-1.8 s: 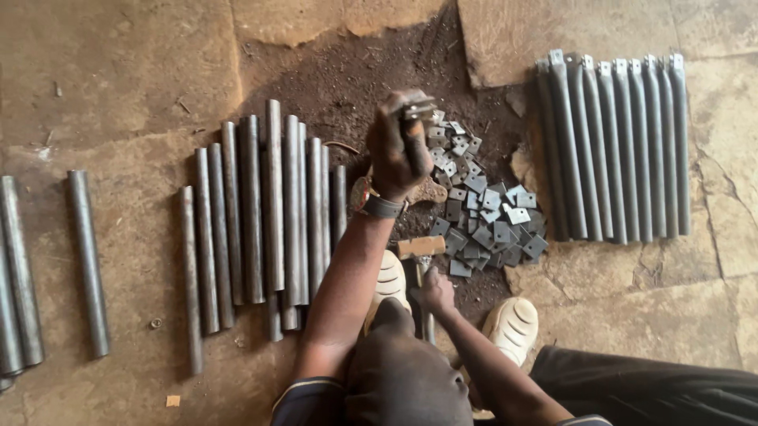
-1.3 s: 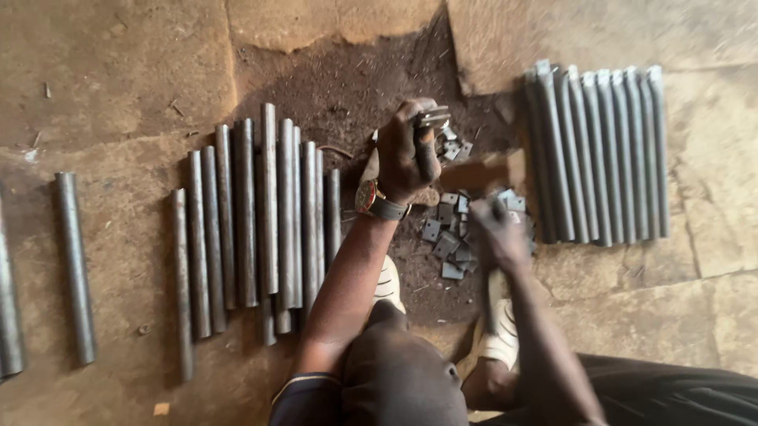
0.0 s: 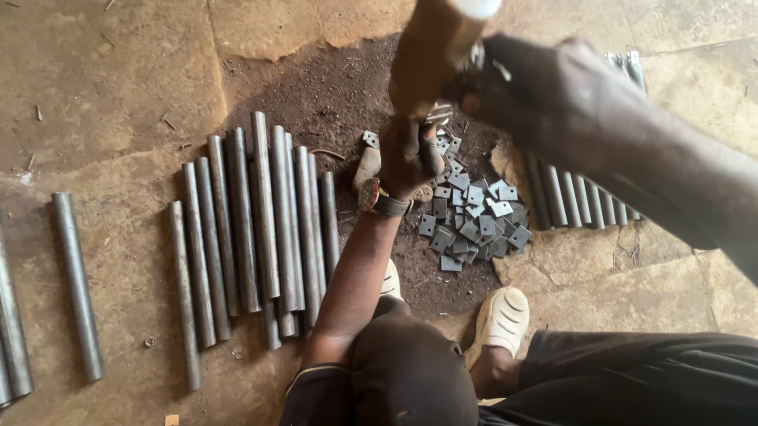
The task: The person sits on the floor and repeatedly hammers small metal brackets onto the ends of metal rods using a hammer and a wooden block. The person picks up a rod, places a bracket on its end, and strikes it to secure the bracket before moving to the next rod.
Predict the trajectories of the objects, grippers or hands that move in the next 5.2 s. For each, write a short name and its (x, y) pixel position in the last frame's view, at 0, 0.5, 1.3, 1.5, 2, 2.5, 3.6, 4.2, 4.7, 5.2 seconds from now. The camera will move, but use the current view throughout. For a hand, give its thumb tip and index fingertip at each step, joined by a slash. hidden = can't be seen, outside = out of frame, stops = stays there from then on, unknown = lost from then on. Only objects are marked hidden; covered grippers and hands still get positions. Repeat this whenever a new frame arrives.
hammer with metal handle: (474, 65) (450, 237) (429, 297) (429, 297) (429, 297) (429, 297) (429, 297) (427, 293) (428, 282) (452, 209)
steel tube with fitted bracket: (429, 136) (387, 122) (432, 141) (553, 118) (581, 140) (568, 141) stops
steel tube: (330, 227) (330, 227) (330, 227) (330, 227) (327, 240) (336, 217) (262, 230) (371, 237) (372, 233) (374, 230)
left hand: (426, 118)/(431, 108) (390, 127)/(392, 112) (397, 151)/(386, 145) (361, 212)/(327, 193) (337, 253)/(317, 241) (341, 220)/(324, 202) (318, 243)/(324, 221) (365, 278)/(355, 284) (363, 264)/(358, 287) (362, 266)/(353, 280)
right hand: (486, 103)/(489, 83) (439, 231)/(440, 236) (455, 212)/(466, 208) (549, 167)/(561, 172) (569, 155)/(576, 157) (473, 207)/(484, 207) (339, 246)/(326, 209) (402, 271)/(416, 264) (411, 290)/(413, 295) (556, 122)/(566, 106)

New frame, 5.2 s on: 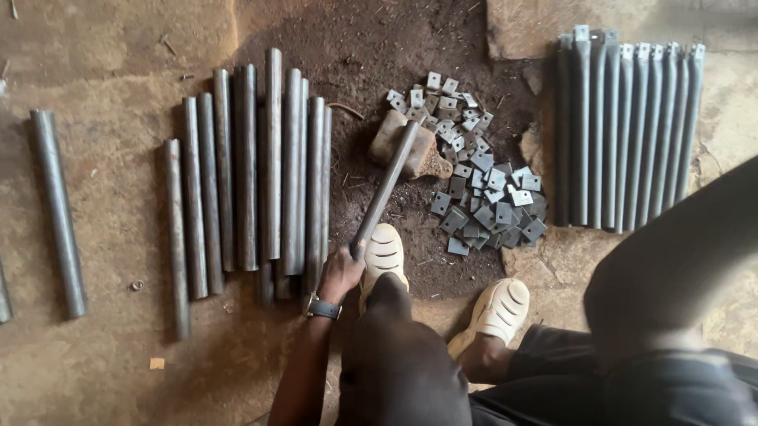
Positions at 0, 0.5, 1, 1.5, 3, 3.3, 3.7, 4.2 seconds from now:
hammer with metal handle: (471, 193) (529, 94) (456, 121) (584, 60) (549, 83) (499, 86) (430, 127) (438, 111)
left hand: (365, 235)/(353, 246) (366, 237)/(362, 254) (369, 236)/(358, 249) (367, 239)/(355, 247) (373, 244)/(350, 238) (370, 248)/(354, 244) (373, 245)/(354, 240) (371, 253)/(357, 250)
right hand: (612, 115)/(628, 98) (492, 123)/(501, 118) (443, 136)/(454, 128) (561, 40)/(567, 22) (517, 83)/(547, 66) (474, 133)/(498, 104) (447, 134)/(446, 131) (435, 161)/(446, 126)

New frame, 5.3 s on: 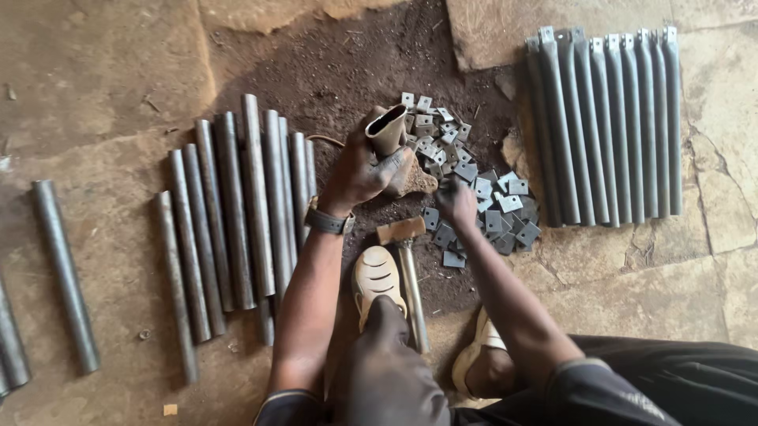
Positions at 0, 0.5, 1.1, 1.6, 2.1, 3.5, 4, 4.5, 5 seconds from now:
hammer with metal handle: (407, 260) (407, 260) (407, 260) (407, 260) (407, 260) (417, 257) (737, 128) outside (730, 94)
steel tube: (388, 142) (388, 131) (418, 112) (422, 111) (425, 111) (441, 144) (442, 133) (444, 131) (451, 132)
small metal bracket: hidden (436, 162) (435, 82) (440, 86) (445, 83) (462, 115) (465, 102) (466, 101) (472, 103)
left hand: (413, 148)/(406, 122) (408, 127)/(397, 103) (438, 115)/(427, 87) (440, 114)/(426, 82) (444, 115)/(427, 84) (444, 125)/(449, 106) (442, 116)/(449, 97) (443, 113)/(447, 95) (451, 115)/(457, 100)
right hand: (433, 185)/(438, 180) (424, 166)/(436, 139) (450, 72)/(443, 53) (442, 86)/(440, 71) (450, 88)/(451, 71) (400, 235)/(399, 236) (733, 123)/(711, 91) (610, 109)/(622, 91) (609, 96)/(610, 80)

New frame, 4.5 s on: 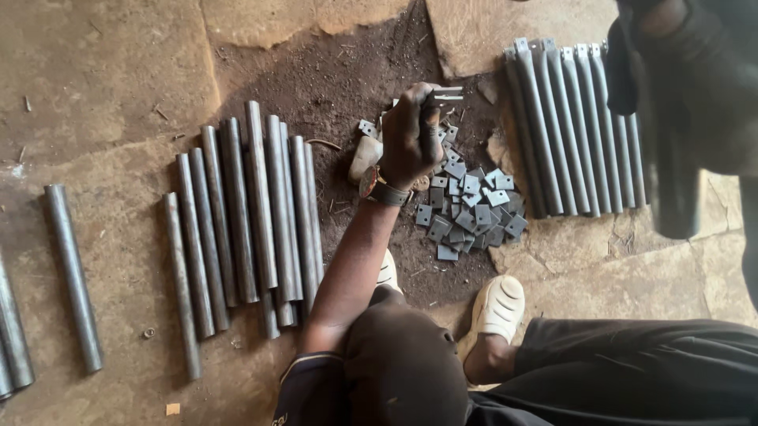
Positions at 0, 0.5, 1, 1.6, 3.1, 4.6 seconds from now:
hammer with metal handle: (669, 95) (632, 49) (552, 45) (537, 54) (416, 285) (425, 271)
steel tube: (430, 121) (433, 122) (425, 118) (411, 114) (608, 106) (542, 118)
steel tube: (303, 219) (303, 219) (303, 219) (303, 219) (294, 220) (380, 204)
small metal bracket: (448, 93) (452, 96) (441, 88) (427, 81) (581, 47) (551, 50)
left hand: (428, 104)/(431, 89) (435, 107)/(440, 95) (426, 99)/(428, 91) (413, 91)/(419, 76) (320, 249)/(291, 229) (366, 230)/(364, 242)
right hand: (562, 85)/(573, 73) (559, 73)/(561, 63) (526, 88)/(509, 83) (508, 73)/(511, 40) (577, 138)/(593, 144) (419, 269)/(414, 277)

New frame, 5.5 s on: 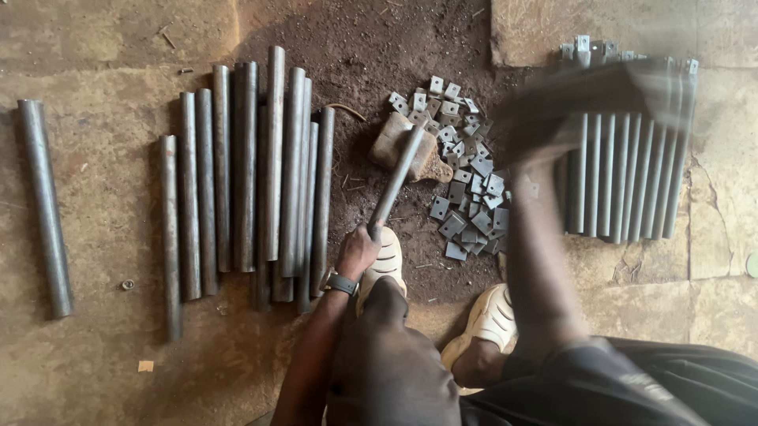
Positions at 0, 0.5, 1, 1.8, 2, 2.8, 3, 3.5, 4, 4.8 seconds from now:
hammer with metal handle: (592, 101) (648, 65) (563, 44) (660, 78) (658, 72) (432, 138) (464, 93) (467, 157) (414, 249) (419, 252)
steel tube: (396, 183) (394, 185) (394, 185) (391, 187) (391, 189) (390, 192) (388, 192) (381, 191) (379, 220) (453, 145)
left hand: (379, 217)/(372, 233) (378, 220)/(368, 232) (379, 216)/(370, 230) (379, 236)/(361, 212) (379, 233)/(364, 234) (382, 233)/(366, 238) (381, 236)/(364, 239) (379, 239)/(365, 232) (401, 206)/(396, 188) (471, 143)/(466, 111)
right hand: (521, 94)/(534, 93) (690, 40)/(680, 33) (545, 79)/(551, 68) (600, 117)/(649, 84) (624, 62)/(692, 39) (445, 143)/(450, 123) (450, 140)/(464, 117) (445, 175)/(471, 144) (401, 257)/(410, 254) (443, 117)/(451, 110)

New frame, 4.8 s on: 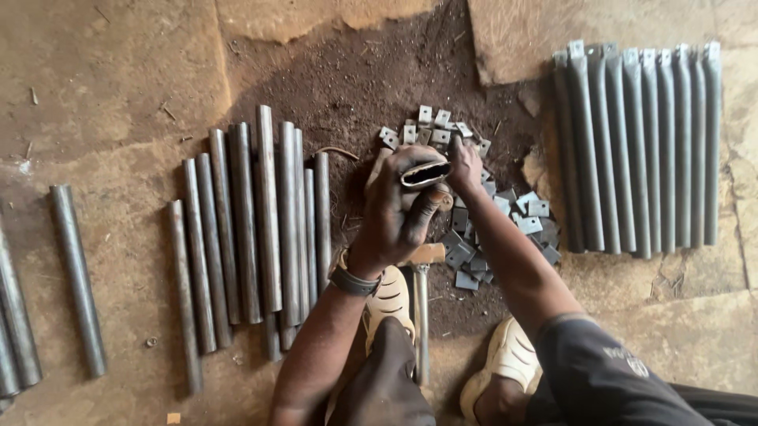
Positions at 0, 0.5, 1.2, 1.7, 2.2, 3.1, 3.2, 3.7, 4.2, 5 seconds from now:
hammer with metal handle: (422, 286) (422, 286) (422, 286) (422, 286) (429, 277) (670, 193) outside (731, 159) (479, 252) (447, 312)
steel tube: (420, 189) (444, 157) (441, 160) (422, 159) (431, 174) (466, 160) (468, 156) (470, 150) (414, 110) (500, 144)
small metal bracket: (457, 142) (475, 115) (465, 147) (445, 126) (457, 144) (498, 130) (502, 128) (503, 118) (434, 41) (484, 42)
left hand: (438, 186)/(429, 154) (460, 163)/(453, 130) (457, 163)/(453, 136) (422, 138)/(431, 120) (433, 156)/(439, 134) (470, 138)/(481, 125) (471, 138)/(480, 125) (475, 130)/(483, 112) (404, 127)/(419, 118) (428, 180)/(428, 189)
right hand: (437, 143)/(445, 134) (491, 112)/(492, 87) (452, 146)/(462, 138) (469, 204)/(466, 199) (413, 260)/(403, 261) (593, 166)/(613, 117) (622, 149)/(642, 95) (644, 131)/(662, 94) (478, 226)/(479, 222) (501, 219)/(512, 214)

